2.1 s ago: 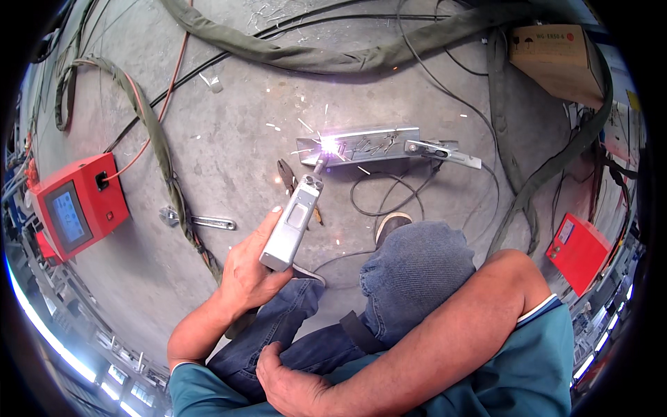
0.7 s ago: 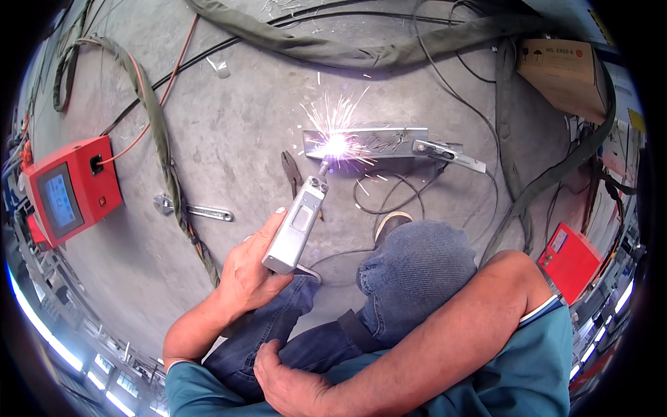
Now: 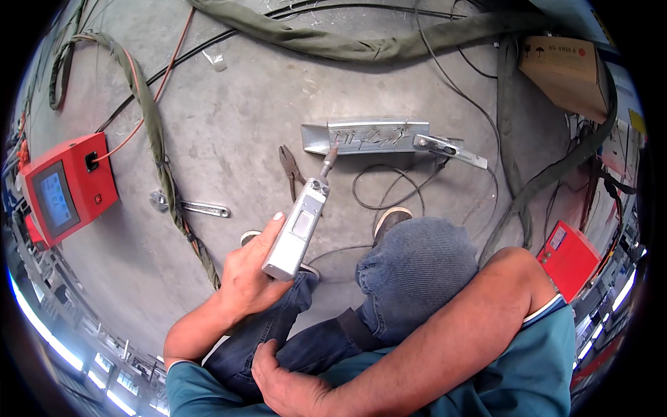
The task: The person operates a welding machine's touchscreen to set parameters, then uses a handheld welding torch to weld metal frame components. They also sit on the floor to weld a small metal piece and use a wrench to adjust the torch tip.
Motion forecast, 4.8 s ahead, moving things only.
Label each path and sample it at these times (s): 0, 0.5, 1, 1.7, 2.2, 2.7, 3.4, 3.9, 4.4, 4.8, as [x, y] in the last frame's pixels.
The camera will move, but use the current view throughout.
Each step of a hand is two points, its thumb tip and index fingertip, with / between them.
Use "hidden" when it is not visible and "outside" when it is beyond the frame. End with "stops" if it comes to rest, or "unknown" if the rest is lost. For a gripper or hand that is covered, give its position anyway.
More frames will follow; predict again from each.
silver handheld welding torch: [299, 226] [300, 225] [317, 236] [310, 219] [339, 258] [337, 225] [324, 222] [343, 221] [362, 188] [272, 197]
small metal channel piece: [366, 137] [366, 137] [366, 137] [366, 137] [366, 137] [366, 137] [366, 137] [373, 128] [371, 117] [371, 122]
silver locking ground clamp: [450, 150] [450, 150] [450, 150] [450, 150] [450, 150] [450, 150] [423, 152] [427, 138] [427, 133] [431, 97]
left hand: [285, 272]/[280, 220] [288, 270]/[281, 215] [299, 277]/[295, 220] [291, 267]/[291, 213] [295, 290]/[325, 232] [292, 266]/[326, 202] [273, 258]/[310, 201] [293, 244]/[332, 194] [303, 219]/[350, 166] [257, 251]/[263, 190]
right hand: [337, 308]/[341, 310] [338, 314]/[349, 312] [353, 313]/[360, 310] [365, 330]/[363, 322] [394, 334]/[385, 324] [367, 360]/[356, 348] [446, 177]/[449, 162] [456, 147]/[452, 144] [453, 140]/[449, 138] [455, 93]/[452, 92]

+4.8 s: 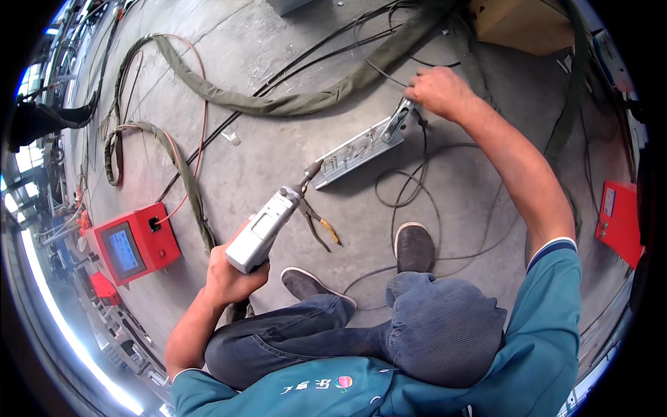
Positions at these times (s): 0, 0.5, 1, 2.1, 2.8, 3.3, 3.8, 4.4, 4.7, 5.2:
silver handheld welding torch: [268, 224] [297, 223] [294, 220] [286, 176] [314, 200] [283, 209] [307, 223] [307, 224] [310, 220] [331, 217]
small metal channel piece: [354, 153] [354, 155] [354, 155] [354, 155] [364, 168] stops
silver locking ground clamp: [402, 112] [404, 102] [404, 102] [404, 102] [390, 100] [380, 97] [374, 93] stops
left hand: [263, 266]/[258, 218] [288, 259]/[285, 211] [287, 256]/[283, 207] [276, 215]/[276, 192] [293, 232]/[294, 183] [282, 247]/[282, 205] [299, 255]/[299, 207] [300, 255]/[299, 207] [302, 250]/[300, 202] [319, 250]/[306, 200]
right hand: [420, 97]/[419, 98] [415, 177]/[412, 162] [395, 251]/[393, 244] [369, 189]/[380, 161] [364, 198]/[381, 169] [366, 204]/[376, 174] [364, 220]/[371, 194] [383, 248]/[375, 234] [383, 250]/[374, 238] [349, 266]/[336, 242]

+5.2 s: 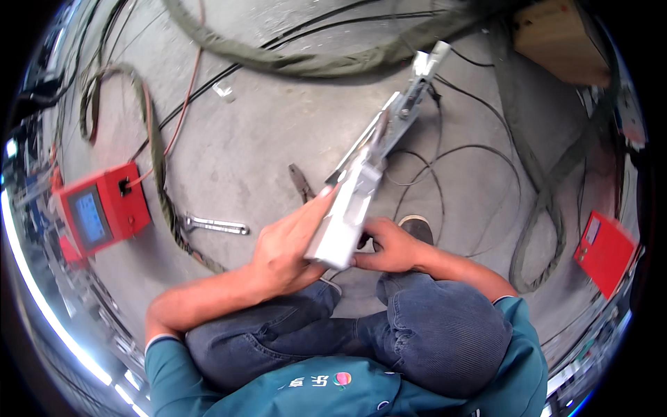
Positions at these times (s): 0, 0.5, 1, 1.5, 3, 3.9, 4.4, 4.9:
silver handheld welding torch: [351, 206] [451, 160] [449, 184] [326, 73] [203, 310] [207, 311] [218, 331] [235, 354]
silver adjustable wrench: [214, 225] [214, 225] [228, 220] [88, 251] hidden hidden hidden hidden
left hand: [327, 241]/[327, 183] [320, 221]/[310, 182] [222, 210]/[207, 213] [128, 254]/[130, 225] unknown
right hand: [352, 259]/[339, 230] [395, 233]/[394, 170] [396, 278]/[377, 211] [306, 283]/[257, 171] [256, 324]/[205, 296] [260, 326]/[205, 291] [251, 356]/[192, 314] [264, 382]/[188, 335]

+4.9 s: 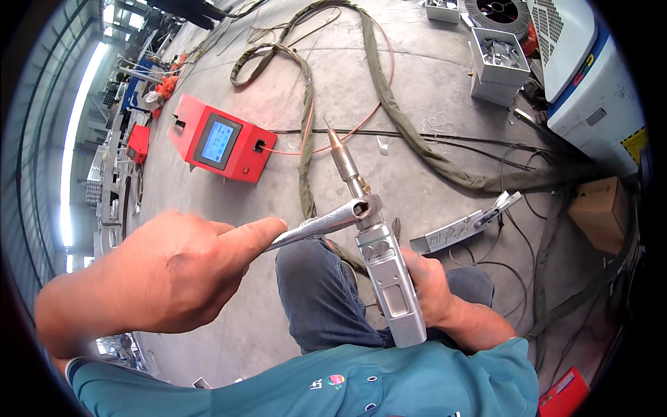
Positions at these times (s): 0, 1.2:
silver handheld welding torch: [385, 271] [471, 268]
silver adjustable wrench: [304, 230] [354, 233]
left hand: [229, 269]/[267, 233] [315, 260]/[351, 234]
right hand: [373, 298]/[377, 251] [428, 304]/[437, 273]

